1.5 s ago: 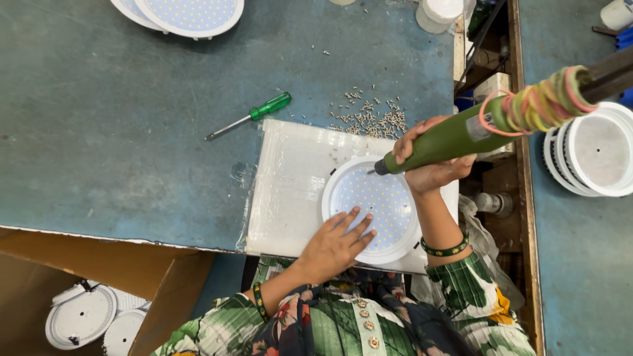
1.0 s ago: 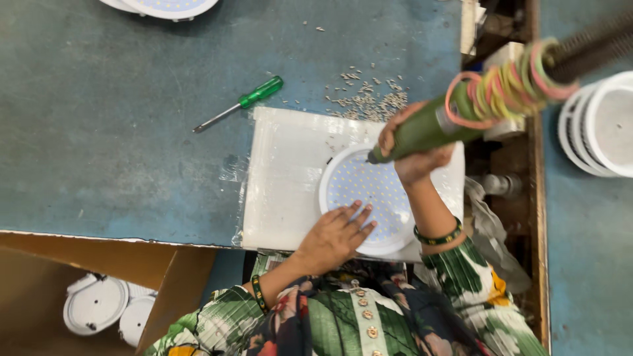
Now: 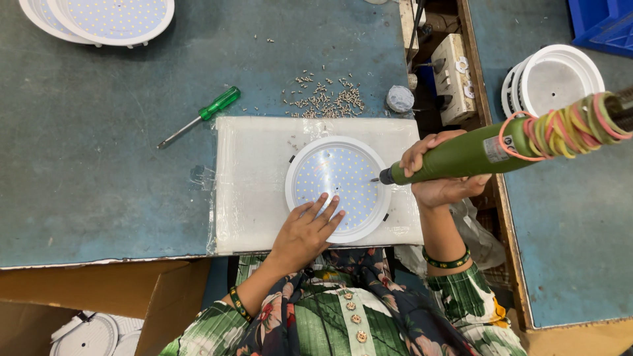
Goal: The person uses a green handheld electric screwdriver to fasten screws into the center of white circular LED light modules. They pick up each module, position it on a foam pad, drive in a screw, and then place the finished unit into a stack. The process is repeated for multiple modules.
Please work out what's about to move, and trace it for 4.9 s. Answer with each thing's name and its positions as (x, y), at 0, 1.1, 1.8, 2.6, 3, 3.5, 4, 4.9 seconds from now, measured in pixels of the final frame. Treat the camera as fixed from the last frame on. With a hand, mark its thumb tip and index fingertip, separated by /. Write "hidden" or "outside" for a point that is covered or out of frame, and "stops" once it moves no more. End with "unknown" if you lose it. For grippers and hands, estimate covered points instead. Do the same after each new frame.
green electric screwdriver: (470, 153) (430, 167) (320, 190) (270, 212) (395, 162) (503, 198) (492, 173) (572, 165)
white round LED module: (337, 189) (330, 191) (328, 194) (330, 192) (331, 202) (262, 103) (244, 50) (244, 50)
white round LED module: (115, 13) (115, 13) (115, 13) (115, 13) (115, 13) (115, 13) outside (232, 97)
left hand: (326, 238)/(342, 212) (345, 253)/(346, 218) (340, 240)/(349, 220) (344, 244)/(347, 227) (339, 249)/(351, 231) (276, 142)/(279, 119) (182, 39)/(175, 21) (211, 139)/(199, 125)
right hand: (493, 181)/(436, 148) (471, 191)/(409, 150) (383, 197)/(332, 165) (331, 214)/(298, 179) (466, 175)/(386, 153) (569, 223)/(498, 185) (541, 205)/(466, 178) (517, 199)/(486, 164)

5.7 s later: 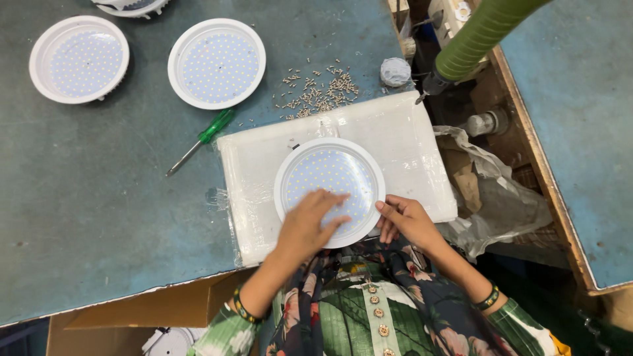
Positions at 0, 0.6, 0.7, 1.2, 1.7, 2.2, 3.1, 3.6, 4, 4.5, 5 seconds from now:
green electric screwdriver: (480, 35) (480, 35) (480, 35) (480, 35) (480, 35) outside (492, 126) (478, 152) (474, 156) (459, 158) (453, 164)
left hand: (348, 222)/(347, 196) (351, 228)/(359, 180) (351, 229)/(359, 181) (348, 229)/(360, 181) (346, 224)/(358, 178) (318, 112)/(319, 101) (322, 159)/(322, 156) (308, 179)/(310, 171) (311, 176)/(316, 171) (340, 189)/(347, 187) (348, 195)/(355, 191)
right hand: (380, 204)/(380, 220) (384, 201)/(376, 207) (384, 201)/(375, 206) (385, 201)/(376, 208) (391, 201)/(381, 207) outside (515, 153)/(461, 124) (556, 159)/(456, 135) (543, 173)/(448, 141) (543, 174)/(441, 133) (549, 177)/(443, 133)

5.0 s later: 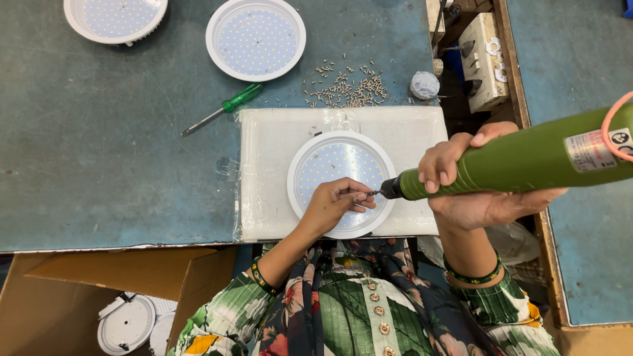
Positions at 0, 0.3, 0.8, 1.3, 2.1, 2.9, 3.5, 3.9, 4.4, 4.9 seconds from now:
green electric screwdriver: (519, 161) (509, 166) (473, 180) (465, 179) (453, 168) (487, 157) (489, 155) (508, 156) (501, 155) (487, 154)
small metal screw: hidden hidden hidden hidden hidden hidden hidden (352, 189) (348, 190) (337, 193)
left hand: (363, 194)/(369, 192) (366, 196)/(370, 183) (373, 195)/(379, 170) (370, 197)/(379, 170) (361, 212)/(365, 191) (322, 169)/(326, 162) (324, 172)/(332, 172) (345, 190)/(352, 186) (344, 191)/(351, 187) (330, 194)/(333, 178)
right hand: (576, 197)/(483, 144) (553, 200)/(473, 151) (496, 212)/(446, 162) (488, 210)/(437, 162) (482, 196)/(422, 165) (527, 186)/(453, 152) (532, 188)/(448, 156) (566, 194)/(464, 147) (560, 195)/(453, 150) (539, 193)/(437, 153)

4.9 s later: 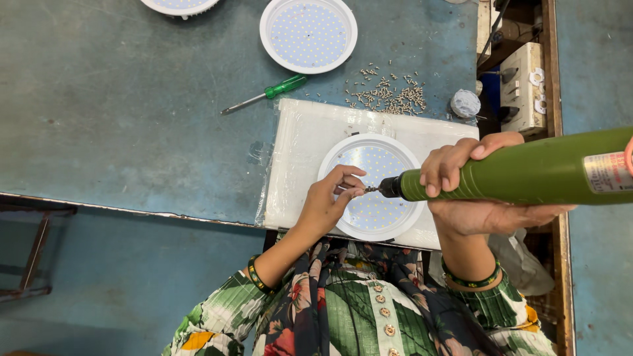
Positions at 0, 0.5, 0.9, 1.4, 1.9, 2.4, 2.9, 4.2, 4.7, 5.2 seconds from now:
green electric screwdriver: (524, 173) (449, 158) (397, 140) (375, 138) (345, 142) (461, 116) (487, 145) (512, 162) (499, 166) (475, 181)
small metal screw: (363, 190) (344, 181) hidden hidden hidden hidden hidden hidden hidden hidden
small metal screw: hidden hidden hidden hidden hidden hidden hidden (361, 190) (363, 190) (353, 205)
left hand: (356, 190)/(361, 175) (341, 183)/(345, 154) (330, 176)/(334, 146) (323, 172)/(313, 153) (320, 169)/(319, 163) (324, 170)/(322, 154) (336, 158)/(339, 158) (351, 191)/(357, 188) (358, 191)/(364, 189) (350, 206)/(355, 189)
right hand: (582, 214)/(481, 161) (483, 191)/(418, 146) (421, 163)/(374, 131) (392, 161)/(351, 130) (358, 166)/(324, 140) (498, 143)/(430, 117) (526, 175)/(452, 142) (569, 207)/(474, 156) (560, 205)/(463, 157) (521, 216)/(439, 172)

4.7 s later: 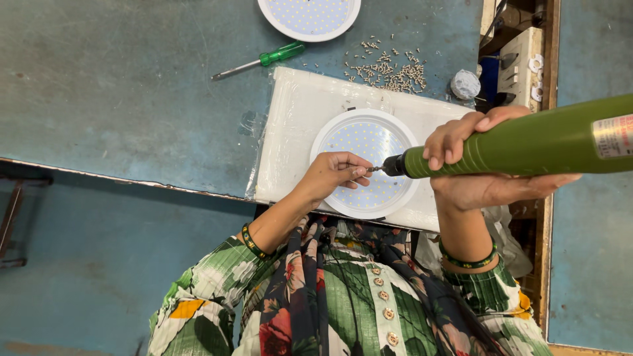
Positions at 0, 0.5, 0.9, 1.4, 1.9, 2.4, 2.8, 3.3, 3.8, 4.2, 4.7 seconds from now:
green electric screwdriver: (524, 144) (495, 159) (435, 183) (421, 180) (375, 180) (432, 171) (555, 156) (560, 154) (578, 139) (568, 150) (572, 152)
small metal screw: (368, 169) (358, 183) (346, 192) (344, 195) hidden hidden hidden hidden hidden hidden hidden
left hand: (363, 170)/(369, 168) (354, 184)/(362, 166) (346, 194)/(355, 168) (341, 199)/(349, 175) (325, 210)/(328, 193) (327, 213)/(329, 195) (341, 117)/(344, 108) (346, 98)/(345, 94) (370, 163)/(381, 162) (364, 168)/(380, 154) (374, 163)/(378, 164)
right hand: (585, 185)/(487, 134) (541, 196)/(458, 149) (458, 219)/(404, 168) (450, 214)/(396, 166) (403, 206)/(354, 169) (459, 205)/(397, 164) (617, 194)/(524, 152) (610, 193)/(514, 151) outside/(529, 127) (625, 194)/(524, 143) (629, 195)/(524, 142)

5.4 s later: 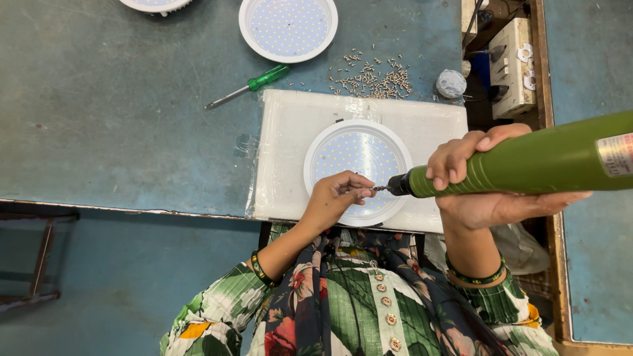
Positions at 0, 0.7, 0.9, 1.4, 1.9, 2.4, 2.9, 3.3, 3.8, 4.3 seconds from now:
green electric screwdriver: (529, 161) (507, 152) (466, 119) (446, 97) (442, 92) (442, 83) (436, 88) (433, 97) (512, 149) (501, 169)
small metal screw: (373, 189) (374, 180) (372, 151) (370, 147) hidden hidden hidden hidden hidden hidden
left hand: (367, 191)/(370, 186) (368, 181)/(374, 155) (370, 153)/(371, 124) (367, 146)/(374, 122) (363, 167)/(361, 149) (362, 166)/(362, 148) (362, 165)/(362, 147) (361, 166)/(360, 149) (332, 152)/(323, 137) (321, 148)/(314, 145)
right hand: (599, 206)/(484, 156) (551, 191)/(468, 145) (494, 153)/(438, 111) (471, 118)/(420, 92) (470, 111)/(414, 93) (477, 105)/(413, 90) (470, 112)/(408, 93) (461, 120)/(408, 97) (541, 187)/(472, 147) (527, 206)/(461, 161)

